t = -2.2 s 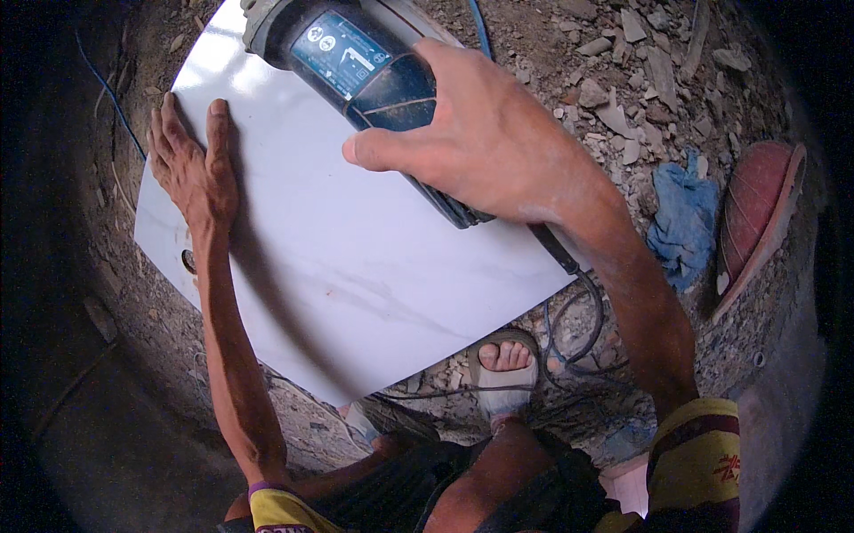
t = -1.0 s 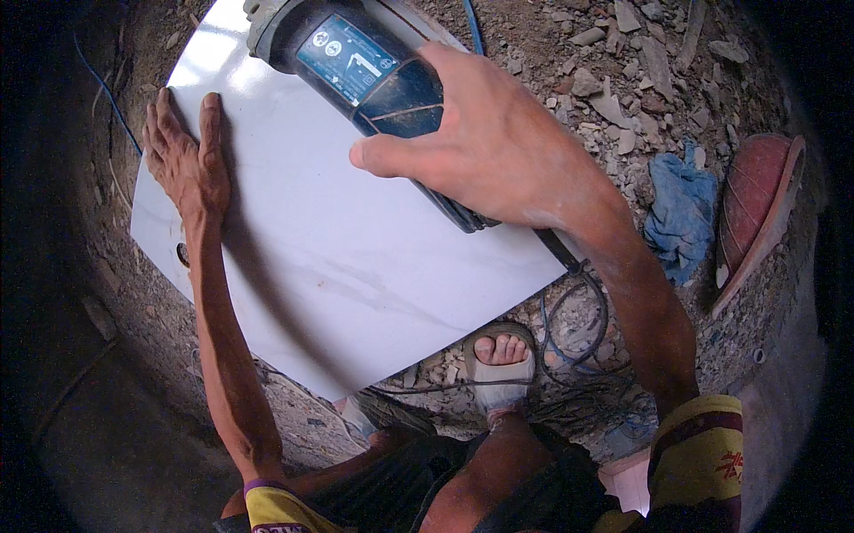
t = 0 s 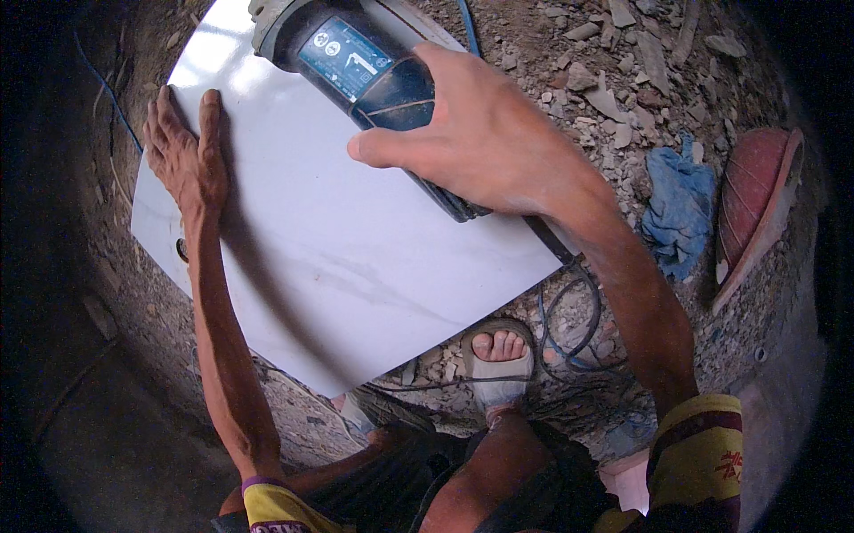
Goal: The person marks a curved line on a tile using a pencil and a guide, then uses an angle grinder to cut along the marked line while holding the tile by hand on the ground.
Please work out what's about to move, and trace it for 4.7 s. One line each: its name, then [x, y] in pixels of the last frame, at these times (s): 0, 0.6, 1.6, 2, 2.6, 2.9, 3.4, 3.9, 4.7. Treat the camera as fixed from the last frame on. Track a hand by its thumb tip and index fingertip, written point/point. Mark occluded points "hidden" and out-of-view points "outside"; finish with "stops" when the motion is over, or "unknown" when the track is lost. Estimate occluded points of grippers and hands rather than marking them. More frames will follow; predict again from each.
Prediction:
blue angle grinder: [363, 76] [375, 87] [386, 97] [389, 98] [369, 79] [390, 99] [399, 108] stops
right hand: [367, 154]/[407, 100] [386, 159]/[420, 100] [399, 176]/[435, 120] [402, 177]/[435, 116] [387, 158]/[425, 101] [407, 188]/[434, 128] [418, 194]/[446, 142] [410, 190]/[441, 137] [410, 191]/[444, 131]

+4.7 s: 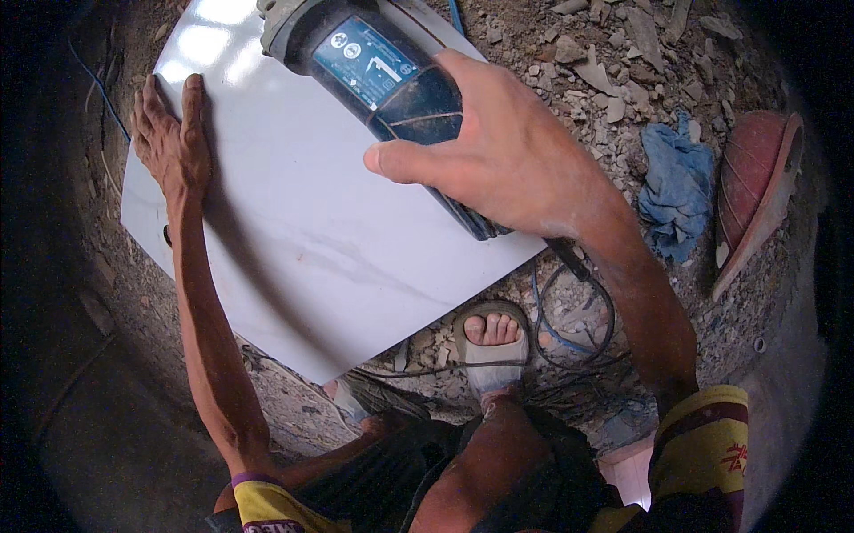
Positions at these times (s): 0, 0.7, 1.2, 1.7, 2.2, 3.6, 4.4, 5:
blue angle grinder: [379, 80] [390, 92] [393, 94] [403, 105] [417, 115] [436, 136] [449, 148] [458, 158]
right hand: [388, 161]/[427, 103] [407, 177]/[444, 121] [412, 180]/[445, 127] [419, 194]/[450, 140] [435, 204]/[460, 150] [456, 224]/[478, 168] [466, 237]/[491, 181] [474, 246]/[500, 180]

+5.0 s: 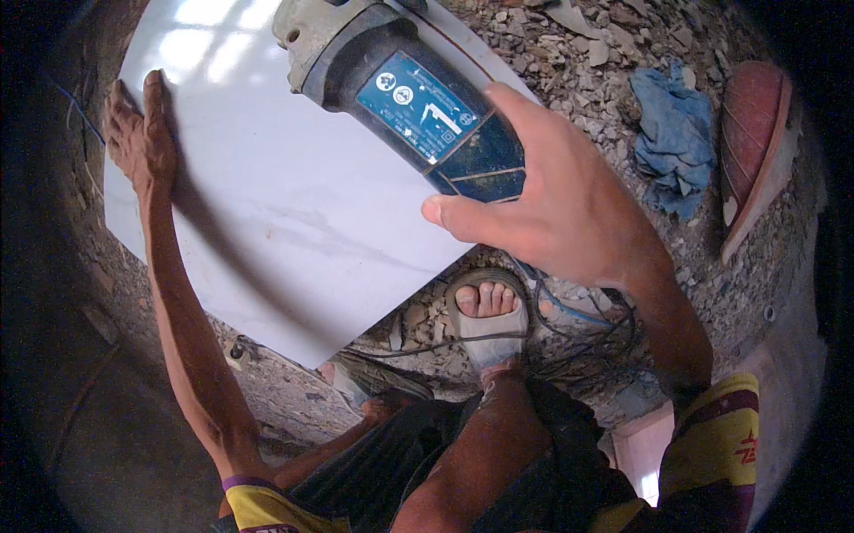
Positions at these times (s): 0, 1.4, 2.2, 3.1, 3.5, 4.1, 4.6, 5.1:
blue angle grinder: [416, 108] [437, 122] [453, 143] [467, 148] [481, 165] [480, 165] [492, 176] [507, 191]
right hand: [443, 201]/[469, 129] [465, 222]/[490, 148] [486, 250]/[509, 171] [499, 247]/[522, 170] [516, 278]/[529, 198] [515, 268]/[538, 198] [525, 285]/[543, 215] [540, 300]/[554, 229]

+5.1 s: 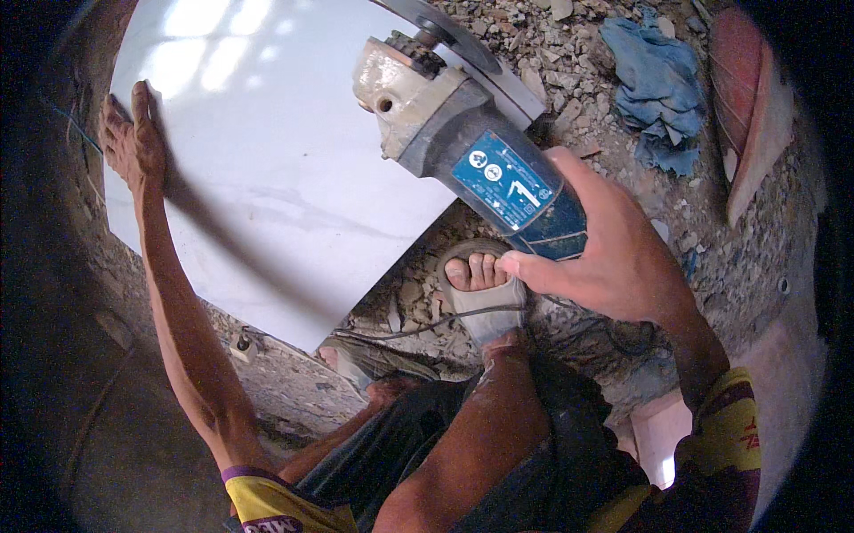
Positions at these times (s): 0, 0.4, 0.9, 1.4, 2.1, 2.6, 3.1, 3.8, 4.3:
blue angle grinder: [474, 149] [468, 142] [485, 154] [495, 160] [497, 163] [519, 193] [519, 191] [513, 181] [512, 179]
right hand: [518, 258]/[528, 185] [505, 248]/[520, 175] [523, 261]/[535, 191] [531, 272]/[543, 198] [539, 273]/[549, 198] [553, 299]/[562, 218] [554, 292]/[572, 219] [549, 287]/[562, 219] [548, 288]/[559, 214]

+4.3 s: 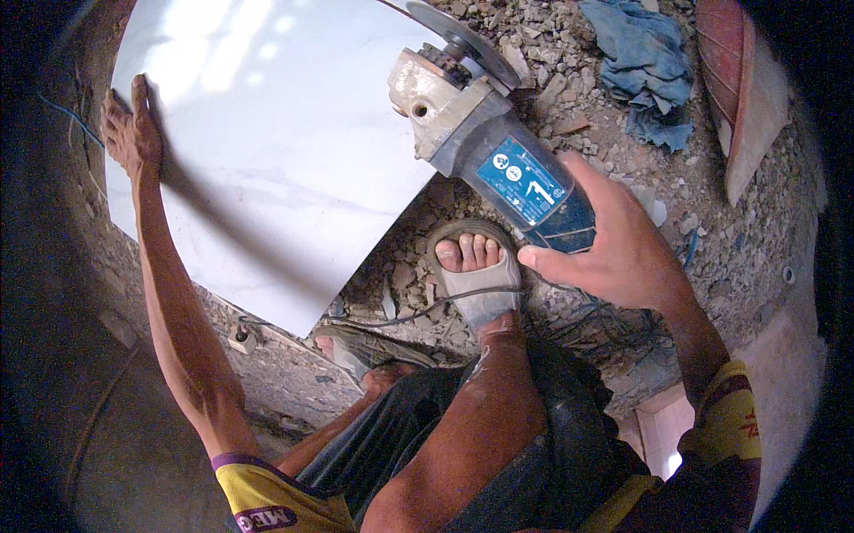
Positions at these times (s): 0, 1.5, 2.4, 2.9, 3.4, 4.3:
blue angle grinder: [490, 147] [499, 156] outside outside outside outside
large white marble-look tile: [290, 117] [290, 117] [271, 125] [263, 123] [256, 120] [256, 120]
left hand: [142, 80]/[106, 91] [142, 80]/[109, 92] outside unknown
right hand: [535, 257]/[542, 181] [539, 265]/[558, 173] [556, 121]/[594, 43] [486, 118]/[516, 31] [377, 92]/outside outside

